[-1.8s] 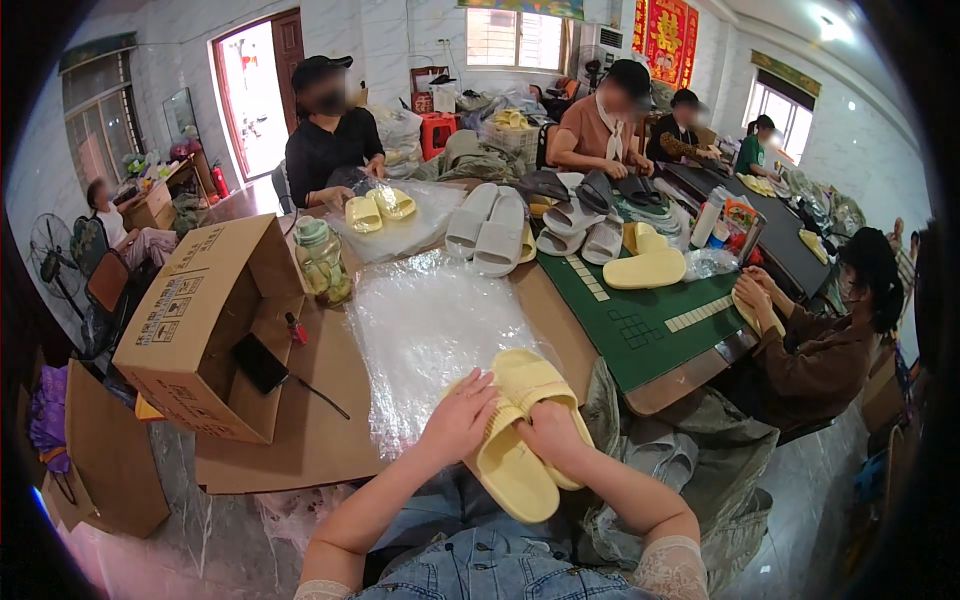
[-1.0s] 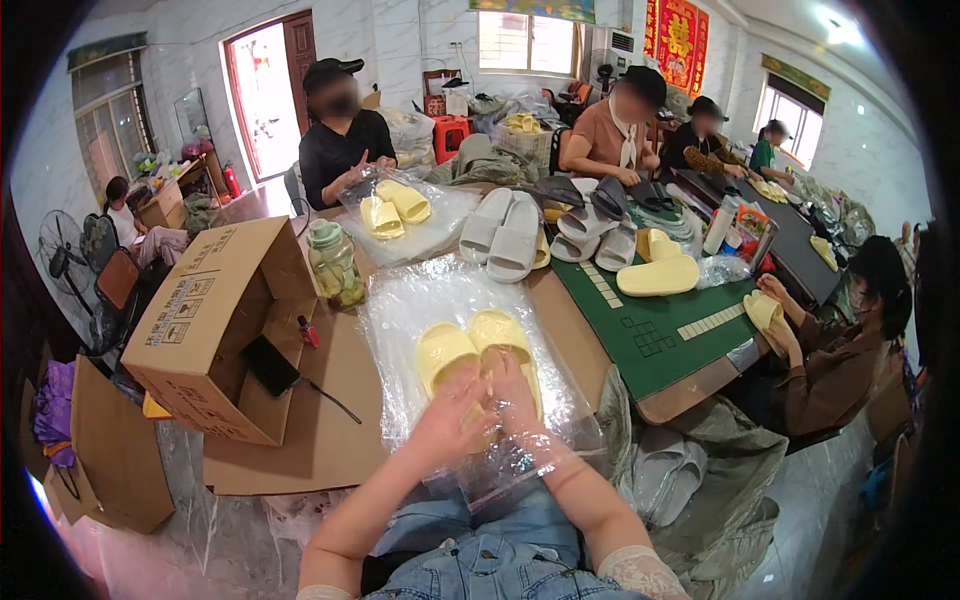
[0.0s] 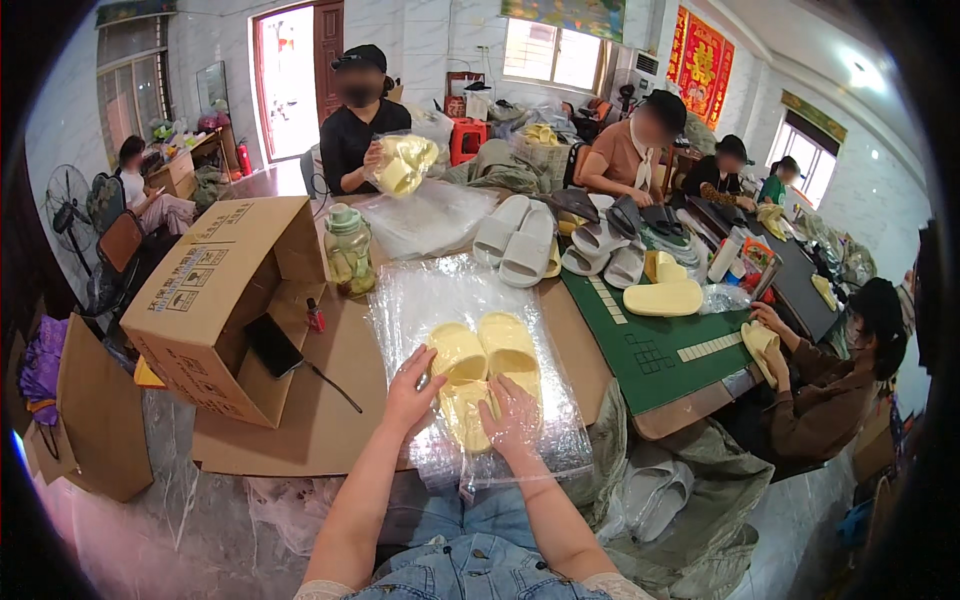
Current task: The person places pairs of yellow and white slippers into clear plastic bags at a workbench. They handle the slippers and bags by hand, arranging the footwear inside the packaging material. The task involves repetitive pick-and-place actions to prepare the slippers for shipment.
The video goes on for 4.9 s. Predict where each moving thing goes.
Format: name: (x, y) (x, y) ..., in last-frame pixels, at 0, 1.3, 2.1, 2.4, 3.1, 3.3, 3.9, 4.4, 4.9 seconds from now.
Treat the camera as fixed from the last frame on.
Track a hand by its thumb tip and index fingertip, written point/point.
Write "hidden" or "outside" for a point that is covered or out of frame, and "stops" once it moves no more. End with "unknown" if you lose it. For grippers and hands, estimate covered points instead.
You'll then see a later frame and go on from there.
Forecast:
right hand: (482, 403)/(493, 382) (482, 405)/(493, 381) (483, 404)/(493, 382) (482, 404)/(493, 382) (482, 405)/(492, 381) (482, 404)/(493, 383) (483, 404)/(492, 382) (479, 483)/(471, 469) (493, 377)/(515, 377)

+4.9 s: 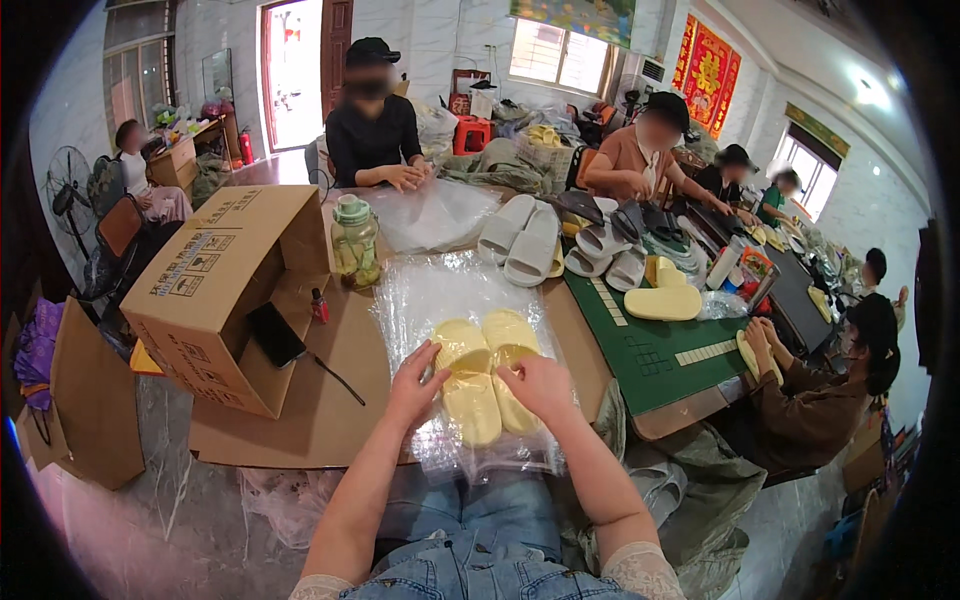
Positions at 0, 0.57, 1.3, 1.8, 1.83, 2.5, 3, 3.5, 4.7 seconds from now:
pair of yellow slippers: (487, 374) (492, 382) (719, 491) (611, 470) (608, 469) (622, 477) stops
pair of yellow slippers: hidden hidden (559, 263) (559, 263) (559, 263) (559, 263) (559, 263) (520, 236) (602, 341)
clear plastic bag: (482, 378) (490, 385) (722, 490) (611, 473) (609, 472) (623, 480) stops
left hand: (447, 374)/(436, 345) (434, 366)/(418, 338) (439, 379)/(430, 356) (436, 380)/(429, 358) (436, 380)/(430, 358) (438, 382)/(431, 360) (441, 393)/(433, 370) (446, 403)/(435, 378) (445, 394)/(437, 370)
right hand: (497, 374)/(517, 374) (488, 374)/(501, 374) (721, 478)/(729, 476) (583, 483)/(588, 479) (582, 484)/(586, 480) (635, 395)/(640, 400) (548, 312)/(551, 307) (536, 268)/(534, 237) (594, 378)/(607, 326)

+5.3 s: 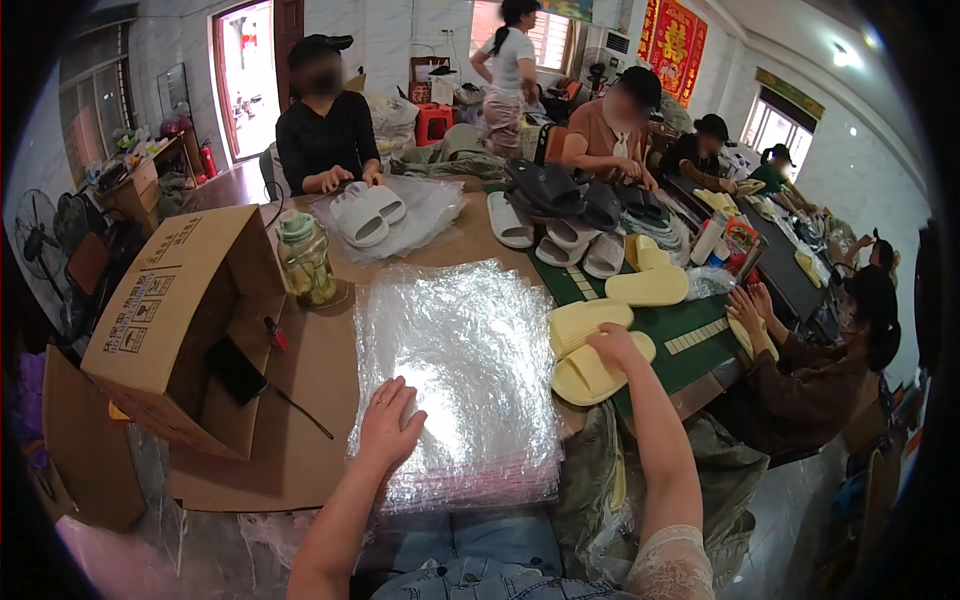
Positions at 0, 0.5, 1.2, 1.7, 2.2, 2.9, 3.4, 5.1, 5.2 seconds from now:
pair of yellow slippers: (597, 348) (597, 367) (593, 379) (588, 364) (561, 449) (500, 505) (479, 446) (451, 397) (451, 396)
clear plastic bag: (456, 382) (456, 382) (456, 382) (431, 388) (423, 382) (422, 380) (437, 391) stops
left hand: (421, 416)/(411, 391) (421, 413)/(412, 388) (401, 411)/(362, 374) (400, 430)/(378, 392) (449, 439)/(446, 404) (445, 413)/(450, 400) (496, 467)/(505, 442) (408, 405)/(394, 366) (407, 405)/(393, 365)
right hand: (587, 340)/(596, 330) (602, 368)/(609, 368) (577, 368)/(588, 372) (587, 355)/(597, 363) (572, 440)/(576, 435) (525, 499)/(525, 486) (480, 443)/(490, 435) (444, 396)/(452, 381) (443, 396)/(452, 381)

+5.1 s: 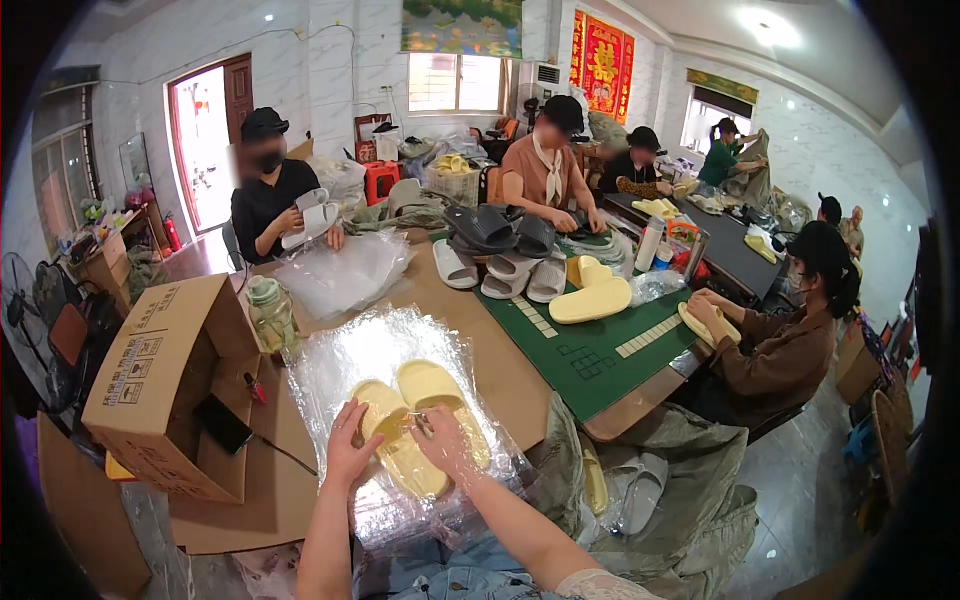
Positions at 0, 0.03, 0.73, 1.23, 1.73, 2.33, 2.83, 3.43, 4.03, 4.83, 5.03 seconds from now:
pair of yellow slippers: (417, 424) (417, 424) (421, 419) (420, 426) (413, 424) (573, 458) (633, 487) (608, 485) stops
pair of yellow slippers: (591, 295) (591, 295) (591, 295) (591, 295) (591, 295) (591, 295) (591, 295) (591, 295) (591, 295) (595, 318) (602, 323)
clear plastic bag: (408, 427) (408, 427) (411, 418) (403, 439) (403, 434) (575, 461) (633, 491) (607, 494) stops
right hand: (413, 428)/(419, 414) (412, 428)/(419, 414) (411, 431)/(416, 407) (453, 462)/(451, 458) (411, 416)/(427, 415) (595, 456)/(603, 455) (641, 481)/(650, 478) (634, 444)/(644, 441) (577, 326)/(574, 337) (597, 344)/(596, 339) (606, 341)/(606, 334)

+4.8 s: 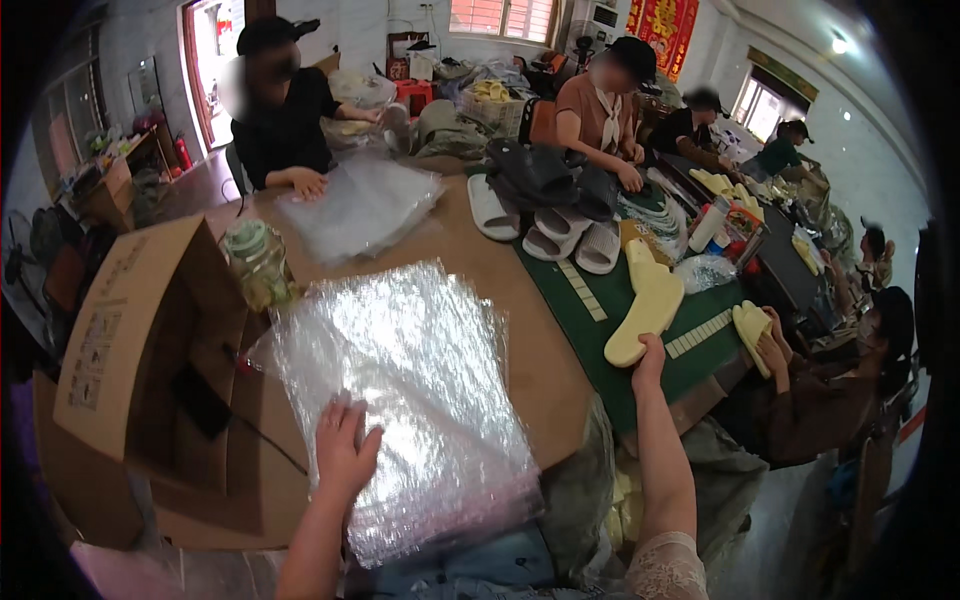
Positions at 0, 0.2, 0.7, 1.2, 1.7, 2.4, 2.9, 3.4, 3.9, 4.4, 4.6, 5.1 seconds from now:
pair of yellow slippers: (646, 304) (660, 324) (638, 291) (629, 338) (535, 390) (533, 377) (437, 484) (471, 384) (479, 392) (485, 406) (471, 522) (495, 506)
right hand: (644, 336)/(641, 328) (663, 344)/(663, 334) (674, 352)/(681, 330) (687, 331)/(693, 328) (543, 427)/(547, 410) (536, 353)/(543, 348) (431, 443)/(418, 428) (470, 356)/(480, 354) (481, 374)/(489, 367) (488, 386)/(488, 374) (477, 505)/(465, 481) (495, 482)/(498, 471)

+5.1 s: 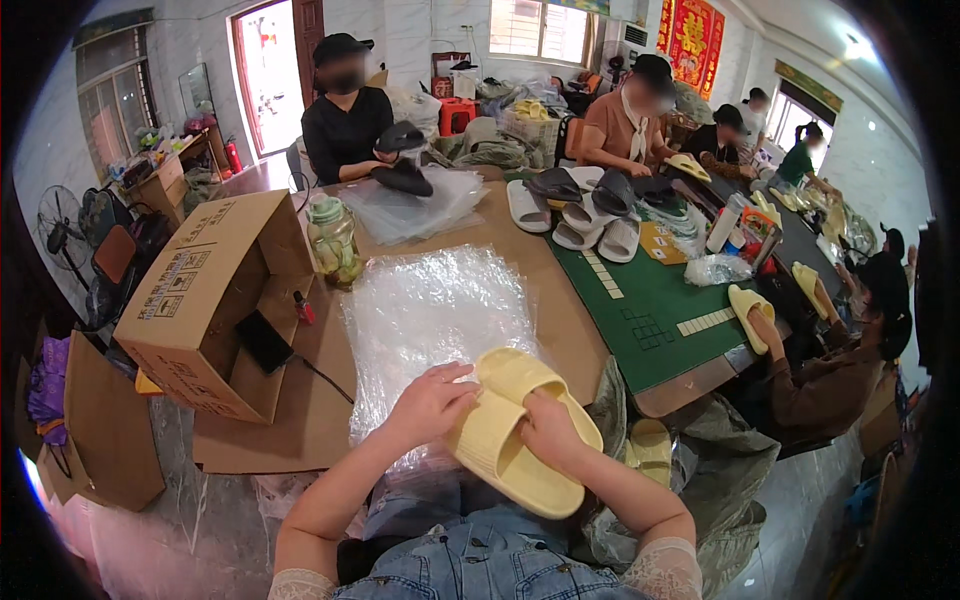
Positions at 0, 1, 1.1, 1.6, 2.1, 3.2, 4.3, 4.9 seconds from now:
pair of yellow slippers: (518, 429) (458, 358) stops
clear plastic bag: (441, 360) (454, 367) stops
left hand: (469, 400)/(476, 387) (419, 370)/(411, 336) (417, 370)/(410, 336) (417, 373)/(408, 337) (425, 371)/(411, 338) stops
right hand: (520, 422)/(523, 412) (462, 368)/(470, 351) (461, 367)/(469, 350) (464, 370)/(468, 359) stops

